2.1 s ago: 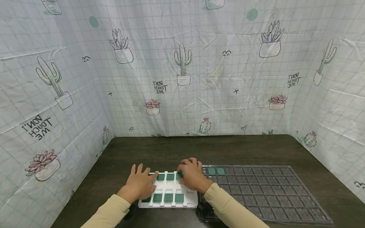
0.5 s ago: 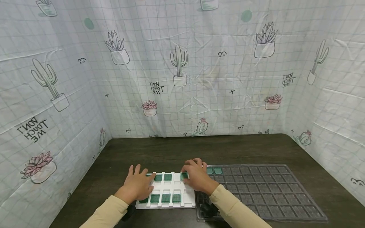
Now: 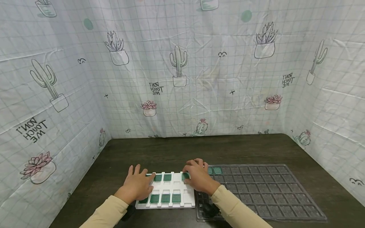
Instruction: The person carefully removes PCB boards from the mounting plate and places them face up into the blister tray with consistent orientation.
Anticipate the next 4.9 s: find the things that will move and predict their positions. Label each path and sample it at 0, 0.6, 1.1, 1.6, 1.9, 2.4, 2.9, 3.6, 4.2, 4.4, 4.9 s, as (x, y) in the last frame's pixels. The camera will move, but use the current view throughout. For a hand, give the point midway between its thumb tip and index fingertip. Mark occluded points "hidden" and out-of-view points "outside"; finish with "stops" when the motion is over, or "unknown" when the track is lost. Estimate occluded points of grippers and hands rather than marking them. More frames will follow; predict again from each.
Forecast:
green square PCB board: (186, 176) (188, 178) (189, 178) (191, 178) (191, 179) (193, 179) (195, 179) (198, 180) (200, 180) (202, 180) (204, 180)
right hand: (186, 177) (188, 179) (188, 179) (191, 179) (192, 180) (192, 180) (194, 181) (198, 182) (200, 183) (202, 182) (205, 181)

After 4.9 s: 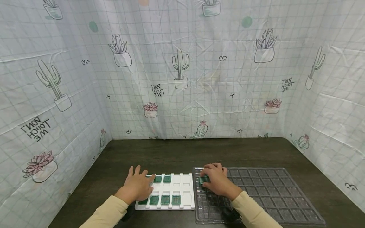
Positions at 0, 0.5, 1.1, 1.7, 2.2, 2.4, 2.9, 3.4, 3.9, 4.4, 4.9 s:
right hand: (204, 182) (207, 182) (209, 181) (210, 182) (210, 182) (209, 182) (207, 183) (206, 183) (202, 185) (198, 188) (194, 192)

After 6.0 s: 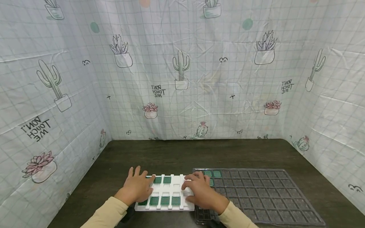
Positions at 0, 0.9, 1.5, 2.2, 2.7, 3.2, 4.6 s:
green square PCB board: (176, 201) (176, 201) (176, 201) (176, 201) (176, 201) (178, 199) (188, 195)
right hand: (186, 196) (178, 202) (176, 204) (176, 205) (176, 205) (179, 203) (190, 198)

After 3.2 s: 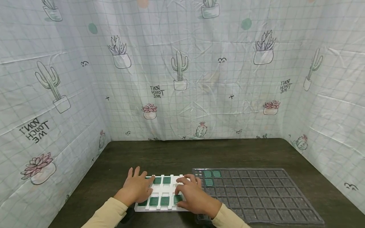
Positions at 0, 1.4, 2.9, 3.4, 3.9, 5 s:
green square PCB board: (178, 199) (188, 194) (196, 192) (199, 191) (203, 189) (213, 183)
right hand: (178, 203) (189, 198) (196, 195) (199, 194) (203, 191) (214, 186)

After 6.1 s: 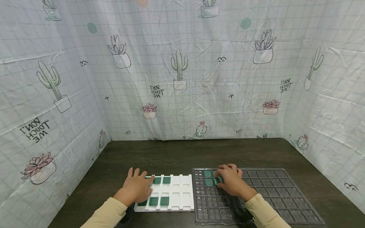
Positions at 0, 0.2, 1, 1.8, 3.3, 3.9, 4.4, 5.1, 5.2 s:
right hand: (219, 183) (220, 183) (219, 184) (215, 184) (199, 186) (191, 185) (185, 185) (179, 185) (178, 185)

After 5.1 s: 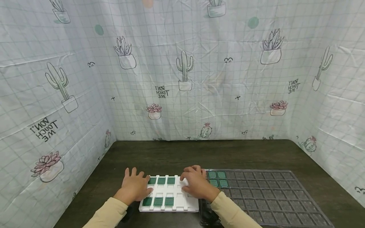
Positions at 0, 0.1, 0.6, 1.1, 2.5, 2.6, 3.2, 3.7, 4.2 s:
right hand: (184, 185) (182, 185) (179, 185) (176, 185) (171, 183) stops

